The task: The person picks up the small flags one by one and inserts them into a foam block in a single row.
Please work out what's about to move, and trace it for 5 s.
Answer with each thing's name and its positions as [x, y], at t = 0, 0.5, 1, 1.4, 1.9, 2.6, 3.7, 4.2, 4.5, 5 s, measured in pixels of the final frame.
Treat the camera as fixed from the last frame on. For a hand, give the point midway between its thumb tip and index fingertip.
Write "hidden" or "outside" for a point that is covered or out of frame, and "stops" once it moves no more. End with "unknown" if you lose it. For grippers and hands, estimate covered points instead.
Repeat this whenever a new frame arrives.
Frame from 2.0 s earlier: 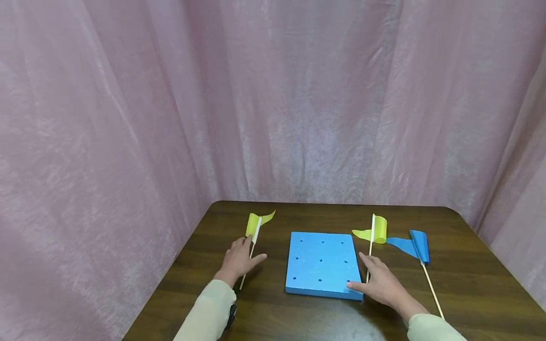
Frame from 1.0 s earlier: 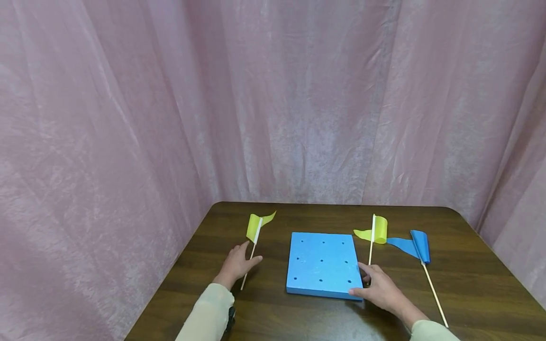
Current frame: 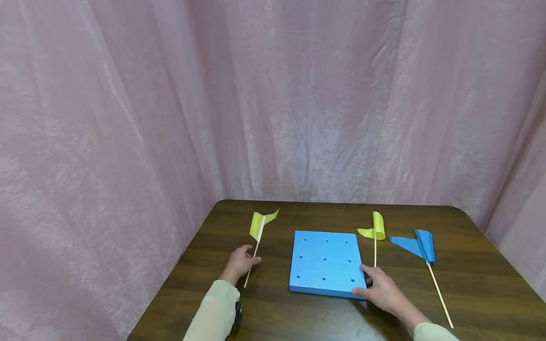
small yellow flag: [258, 241] [258, 241] [258, 242] [258, 243] [259, 241] [261, 241] [276, 210] [279, 209] [284, 211] [289, 217]
left hand: [253, 252] [252, 256] [251, 259] [252, 260] [251, 260] [252, 257] [270, 236] [278, 234] [283, 236] [290, 241]

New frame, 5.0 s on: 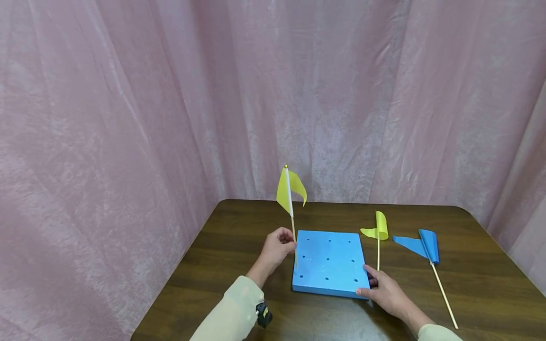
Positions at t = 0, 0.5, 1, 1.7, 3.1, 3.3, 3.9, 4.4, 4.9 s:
small yellow flag: [292, 217] [296, 224] [296, 229] [298, 235] stops
left hand: [293, 240] [296, 247] [297, 251] [298, 256] [292, 257] [292, 259] [292, 267] [293, 270] [294, 272]
right hand: [356, 276] [356, 276] [356, 276] [356, 276] [355, 276] [355, 276] [357, 274] [375, 253] [381, 249]

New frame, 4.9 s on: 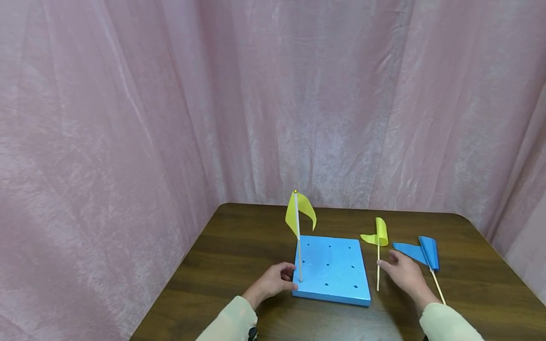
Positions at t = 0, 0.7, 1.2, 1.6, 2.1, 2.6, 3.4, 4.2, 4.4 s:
small yellow flag: [379, 244] [379, 244] [379, 244] [379, 244] [379, 244] [379, 243] [380, 241] [359, 217] [353, 215]
right hand: [381, 255] [379, 260] [377, 264] [376, 266] [375, 268] [378, 267] [379, 259] [356, 240] [351, 240]

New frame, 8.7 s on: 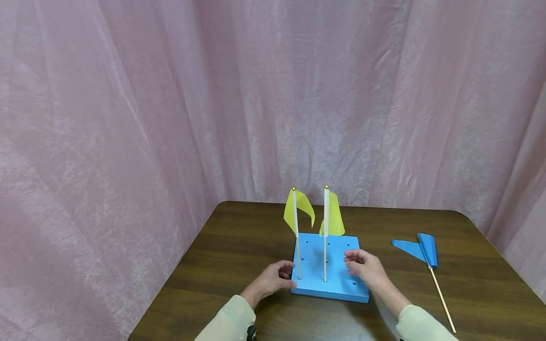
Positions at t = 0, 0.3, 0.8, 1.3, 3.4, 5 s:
right hand: [342, 257] [365, 252] [399, 250] [430, 255] [434, 291] unknown

